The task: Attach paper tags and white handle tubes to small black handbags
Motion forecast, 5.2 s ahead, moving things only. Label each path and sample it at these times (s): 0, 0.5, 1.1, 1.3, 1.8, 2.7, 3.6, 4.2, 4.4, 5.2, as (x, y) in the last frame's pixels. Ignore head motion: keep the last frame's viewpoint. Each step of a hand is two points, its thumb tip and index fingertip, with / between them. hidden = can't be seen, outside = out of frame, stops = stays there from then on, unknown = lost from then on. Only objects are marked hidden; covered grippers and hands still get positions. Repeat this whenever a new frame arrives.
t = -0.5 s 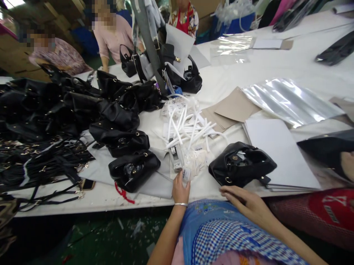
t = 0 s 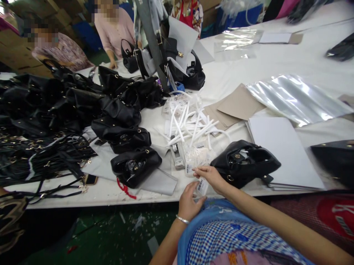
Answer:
paper tag with string: (201, 187) (286, 225) (284, 234) (277, 231) (272, 226) (255, 209) hidden hidden hidden hidden
left hand: (204, 198)/(200, 183) (231, 180)/(229, 177) (231, 186)/(231, 180) (232, 187)/(231, 180) (233, 186)/(231, 181) (229, 181)/(228, 181) (243, 185)/(245, 187) (241, 186)/(243, 188) (241, 185)/(242, 187) (237, 187)/(238, 182)
right hand: (195, 169)/(194, 173) (258, 188)/(250, 181) (255, 194)/(247, 187) (252, 192)/(245, 186) (249, 191)/(242, 186) (248, 193)/(245, 193) (250, 187)/(245, 183) (247, 187)/(243, 185) (247, 186)/(242, 184) (251, 187)/(246, 185)

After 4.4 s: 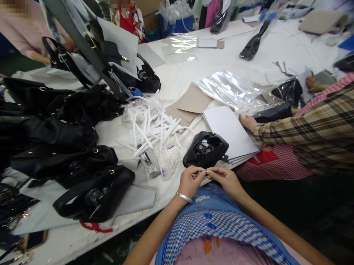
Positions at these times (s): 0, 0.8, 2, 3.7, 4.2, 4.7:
left hand: (205, 172)/(207, 174) (203, 175)/(203, 170) (201, 177)/(196, 174) (217, 169)/(214, 158) (209, 149)/(209, 148) (207, 148)/(208, 147)
right hand: (209, 172)/(207, 171) (213, 171)/(210, 170) (201, 178)/(197, 181) (213, 152)/(215, 154) (222, 154)/(217, 152) (222, 156)/(221, 151)

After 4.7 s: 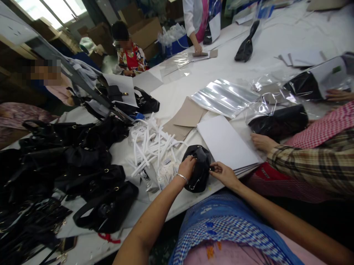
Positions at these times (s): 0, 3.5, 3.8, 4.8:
left hand: (196, 164)/(198, 162) (188, 167)/(185, 163) (187, 166)/(186, 163) (182, 166)/(184, 165)
right hand: (210, 172)/(210, 166) (198, 164)/(197, 161) (194, 164)/(195, 165) (195, 166)/(194, 162)

